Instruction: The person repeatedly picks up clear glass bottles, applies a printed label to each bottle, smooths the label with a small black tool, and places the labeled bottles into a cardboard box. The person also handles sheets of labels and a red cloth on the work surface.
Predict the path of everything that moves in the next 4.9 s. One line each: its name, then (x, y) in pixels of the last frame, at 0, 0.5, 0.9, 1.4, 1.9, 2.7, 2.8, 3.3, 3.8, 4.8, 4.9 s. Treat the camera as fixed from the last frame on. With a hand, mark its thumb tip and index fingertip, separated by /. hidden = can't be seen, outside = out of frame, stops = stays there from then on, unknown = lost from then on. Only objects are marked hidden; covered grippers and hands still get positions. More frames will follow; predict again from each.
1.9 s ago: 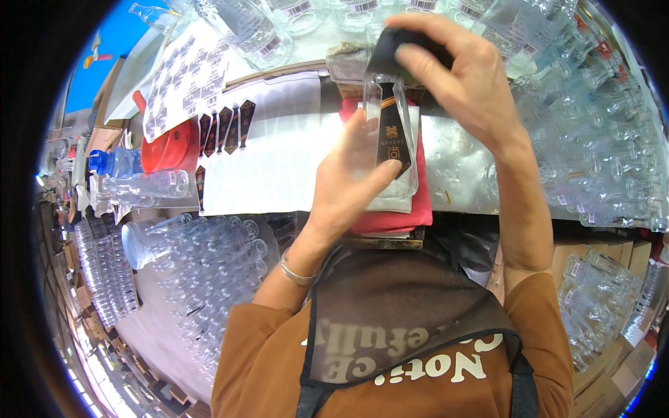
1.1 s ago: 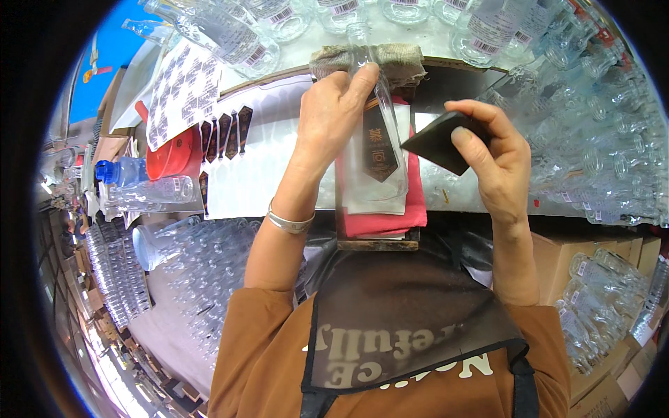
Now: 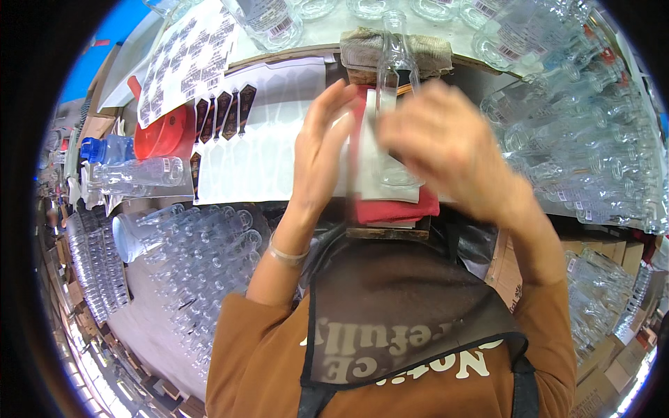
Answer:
clear glass bottle with black necktie label: (398, 107) (391, 119) (387, 119) (397, 118) (393, 115) (399, 116) (399, 116) (399, 117) (395, 115) stops
small black scraper: (425, 134) (412, 194) (432, 203) (433, 193) (433, 182) (441, 157) (441, 157) (441, 157) (441, 157) (454, 116) (420, 114)
left hand: (354, 115)/(342, 83) (398, 187)/(351, 99) (392, 193)/(351, 103) (406, 191)/(355, 100) (398, 191)/(366, 108) (403, 195)/(417, 127) (403, 195)/(417, 128) (401, 194)/(415, 125) (399, 193)/(409, 122) (399, 189)/(377, 107) (400, 189)/(364, 103)
right hand: (409, 141)/(391, 128) (426, 167)/(414, 153) (439, 190)/(425, 171) (415, 110)/(403, 92) (449, 169)/(436, 147) (404, 87)/(402, 92) (404, 86)/(402, 92) (406, 89)/(402, 93) (413, 122)/(405, 112) (457, 104)/(445, 86) (430, 103)/(420, 75)

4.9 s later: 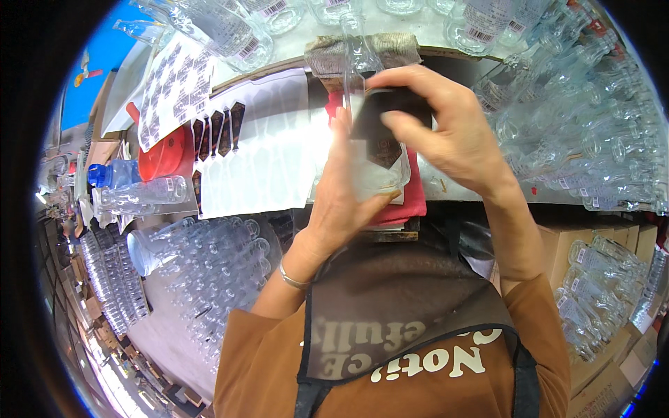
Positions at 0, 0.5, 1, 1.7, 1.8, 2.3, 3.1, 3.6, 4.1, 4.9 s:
clear glass bottle with black necktie label: (371, 117) (376, 118) (373, 116) (378, 104) (382, 107) (383, 119) (372, 108) stops
small black scraper: (387, 115) (382, 108) hidden hidden hidden hidden hidden hidden hidden (428, 75)
transparent barcode label: hidden hidden hidden (185, 107) (185, 107) (214, 98) (372, 126) stops
left hand: (388, 191)/(334, 111) (393, 189)/(335, 112) (391, 186)/(321, 115) (371, 177)/(327, 113) (307, 139)/(258, 95) (226, 108)/(227, 98) (373, 136)/(371, 87) (369, 134)/(369, 90) (370, 139)/(367, 93) (380, 144)/(371, 91)
right hand: (398, 102)/(387, 75) (408, 117)/(389, 99) (383, 188)/(369, 179) (418, 158)/(420, 127) (428, 153)/(431, 125) (415, 186)/(420, 123) (400, 182)/(405, 122) (390, 123)/(394, 103) (387, 132)/(394, 105) (428, 75)/(423, 53)

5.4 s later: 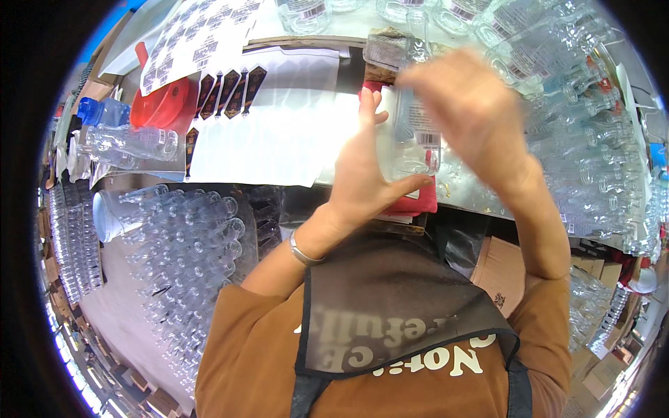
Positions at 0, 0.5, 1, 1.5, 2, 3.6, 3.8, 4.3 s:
clear glass bottle with black necktie label: (416, 109) (415, 108) (402, 110) (410, 105) (409, 101) (545, 295) (550, 377) (537, 360)
small black scraper: (446, 83) (423, 76) (407, 182) (447, 68) (382, 168) (456, 147) stops
transparent barcode label: (422, 123) (420, 120) (409, 120) (425, 118) (421, 105) hidden (539, 366) (528, 352)
left hand: (425, 179)/(362, 89) (420, 180)/(374, 89) (391, 182)/(365, 89) (404, 181)/(373, 90) (409, 179)/(358, 92) (472, 249)/(482, 135) (507, 256)/(515, 183) (524, 255)/(532, 220)
right hand: (433, 95)/(417, 82) (437, 105)/(432, 84) (432, 158)/(426, 139) (449, 88)/(448, 67) (404, 143)/(403, 130) (555, 305)/(573, 290) (556, 375)/(561, 374) (545, 361)/(547, 362)

